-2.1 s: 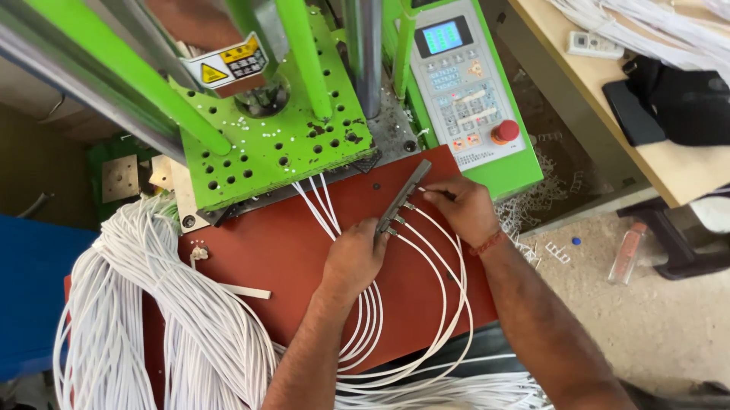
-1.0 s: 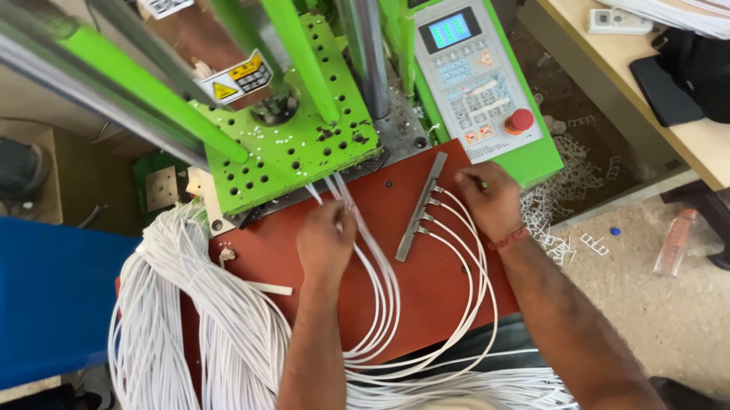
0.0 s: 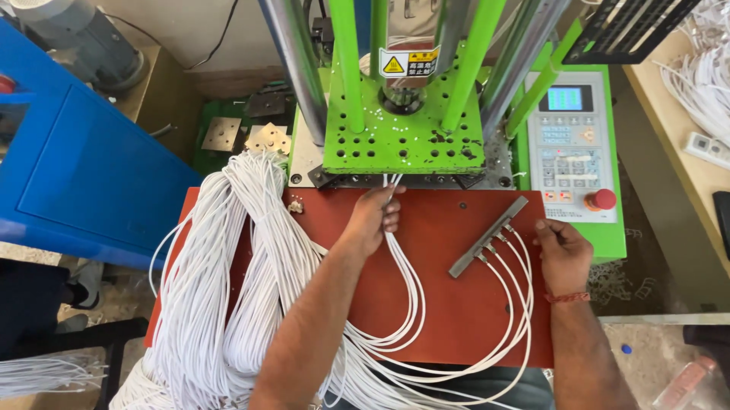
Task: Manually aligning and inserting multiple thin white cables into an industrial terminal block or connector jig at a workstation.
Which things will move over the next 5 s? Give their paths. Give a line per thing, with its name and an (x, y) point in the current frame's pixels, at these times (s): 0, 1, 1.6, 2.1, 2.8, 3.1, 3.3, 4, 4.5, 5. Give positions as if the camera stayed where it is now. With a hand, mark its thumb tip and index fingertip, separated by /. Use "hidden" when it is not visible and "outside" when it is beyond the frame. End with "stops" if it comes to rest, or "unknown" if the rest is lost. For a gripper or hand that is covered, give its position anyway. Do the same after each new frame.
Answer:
gray metal jig bar: hidden hidden hidden hidden hidden hidden hidden hidden (405, 182) (412, 206)
white plastic sprue: hidden hidden hidden hidden (370, 213) (561, 317) (573, 331) hidden hidden hidden
left hand: (391, 188)/(401, 193) (396, 189)/(404, 193) (403, 195)/(401, 186) (406, 202)/(402, 184) (402, 199)/(403, 197) (403, 205)/(402, 204) (405, 207)/(401, 206) (411, 201)/(414, 207) (331, 352)/(331, 362) (257, 363)/(261, 351)
right hand: (540, 225)/(538, 225) (540, 229)/(538, 229) (412, 185)/(419, 161) (404, 129)/(407, 116) (391, 197)/(390, 194) (585, 300)/(564, 283) (538, 243)/(548, 217) (439, 125)/(442, 121) (454, 167)/(454, 179) (495, 243)/(493, 223)

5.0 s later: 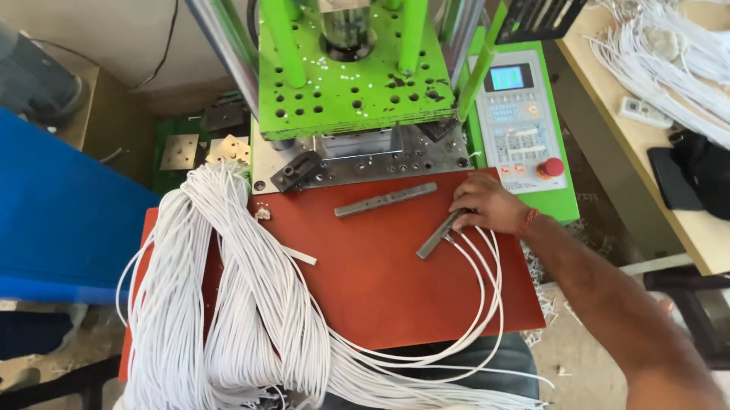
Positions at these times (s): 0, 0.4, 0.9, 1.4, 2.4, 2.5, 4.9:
gray metal jig bar: (447, 227) (370, 213) hidden hidden hidden hidden hidden
bunch of four white cables: (488, 302) (447, 291) (401, 248) (404, 249) (395, 262) (395, 262) (437, 235)
left hand: (243, 395)/(246, 382) (442, 270)/(450, 263) (379, 165)/(390, 178) (353, 159)/(370, 162) (352, 172)/(359, 165) (349, 171)/(359, 167) (347, 409)/(337, 383)
right hand: (457, 233)/(453, 213) (380, 205)/(388, 190) (371, 135)/(373, 117) (394, 138)/(392, 121) (346, 160)/(351, 153) (346, 159)/(349, 154) (495, 322)/(510, 299)

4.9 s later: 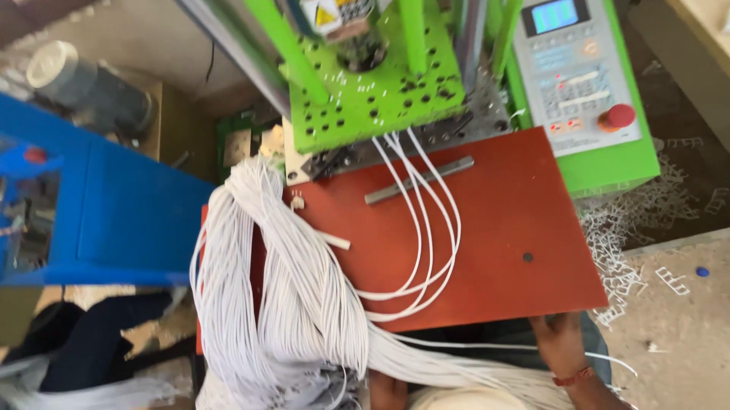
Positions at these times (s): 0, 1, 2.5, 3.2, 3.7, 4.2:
bunch of four white cables: hidden hidden (464, 317) (469, 337) (535, 330) (447, 284)
left hand: (382, 387)/(373, 362) (367, 340)/(383, 320) (405, 391)/(404, 382) (448, 352)/(456, 336) (441, 371)/(423, 355) (422, 353)/(422, 345)
right hand: (526, 308)/(544, 284) (418, 341)/(411, 333) (496, 341)/(496, 330) (484, 353)/(486, 343) (634, 323)/(629, 310) (630, 334)/(597, 308)

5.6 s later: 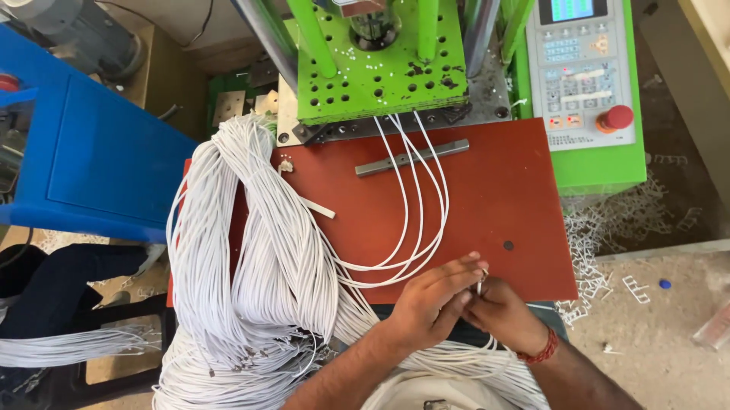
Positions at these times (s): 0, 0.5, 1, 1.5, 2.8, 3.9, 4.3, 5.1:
gray metal jig bar: (412, 157) (422, 155) (459, 165) (459, 168) (465, 160) (475, 162) (479, 159) (467, 170)
bunch of four white cables: (485, 313) (514, 299) (510, 304) (514, 305) (500, 278) (507, 276) stops
left hand: (464, 295)/(476, 269) (372, 179)/(372, 164) (436, 186)/(437, 166) (442, 206)/(427, 188) (442, 193)/(431, 185) (451, 195)/(436, 191) (454, 197)/(438, 194) (444, 220)/(432, 202)
right hand: (464, 293)/(459, 300) (495, 215)/(488, 203) (486, 220)/(483, 210) (489, 220)/(485, 212) (460, 192)/(462, 185) (478, 188)/(487, 182) (469, 187)/(478, 184) (491, 179)/(494, 168)

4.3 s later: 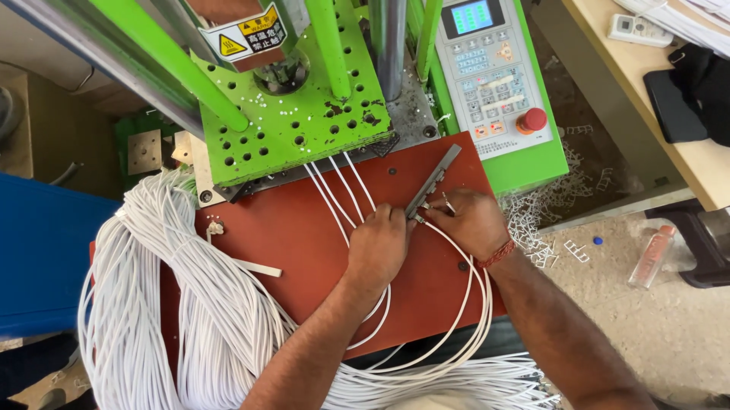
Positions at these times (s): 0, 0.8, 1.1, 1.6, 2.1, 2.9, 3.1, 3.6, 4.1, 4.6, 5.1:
gray metal jig bar: (431, 183) (422, 196) (424, 199) (421, 200) (421, 207) (414, 201) (414, 202) (420, 212) (414, 217) (404, 230) (377, 269)
bunch of four white cables: (382, 298) (382, 298) (382, 298) (382, 298) (382, 298) (382, 298) (382, 298) (382, 298) (382, 298) (382, 298) (364, 285)
bunch of four white cables: (481, 296) (483, 301) (486, 306) (484, 304) (489, 300) (491, 301) (486, 295) (484, 312) (476, 308) (456, 328) (409, 385)
left hand: (414, 224)/(397, 224) (408, 250)/(392, 233) (406, 254)/(395, 231) (402, 251)/(394, 226) (398, 253)/(391, 227) (393, 249)/(391, 212) (393, 250)/(391, 214) (395, 254)/(395, 216) (394, 258)/(397, 220) (389, 235)/(376, 202) (358, 197)/(326, 180)
right hand: (427, 212)/(435, 206) (447, 200)/(448, 188) (443, 201)/(440, 194) (487, 205)/(494, 199) (489, 205)/(487, 203) (508, 239)/(508, 231) (559, 313)/(555, 302) (456, 198)/(460, 189) (446, 199)/(445, 193) (428, 198)/(431, 177) (332, 120)/(327, 106)

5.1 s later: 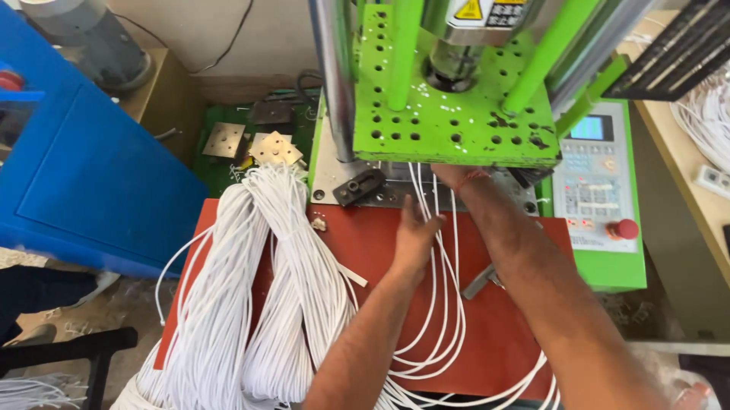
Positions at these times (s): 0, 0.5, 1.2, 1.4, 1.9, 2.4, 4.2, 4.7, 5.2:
gray metal jig bar: (485, 277) (485, 277) (485, 277) (485, 277) (485, 277) (485, 277) (501, 278) (458, 236) hidden
bunch of four white cables: (447, 290) (441, 282) (428, 293) (419, 299) (422, 307) (429, 291) hidden hidden hidden
bunch of four white cables: (536, 374) (536, 374) (536, 374) (536, 374) (536, 374) (536, 374) (563, 381) (524, 365) (459, 279)
white plastic sprue: hidden hidden (517, 319) (664, 299) hidden hidden hidden hidden hidden
left hand: (440, 217)/(408, 194) (438, 210)/(444, 212) (430, 205)/(433, 213) (434, 210)/(434, 219) (428, 211)/(429, 219) (432, 205)/(431, 214) (376, 408)/(375, 398) (482, 279)/(494, 291) (441, 180)/(446, 192)
right hand: (431, 146)/(430, 133) (415, 158)/(420, 149) (559, 313)/(545, 299) (679, 277)/(666, 283) (729, 356)/(725, 356) (469, 164)/(470, 147) (497, 266)/(494, 249) (456, 227)/(463, 215) (433, 160)/(438, 148)

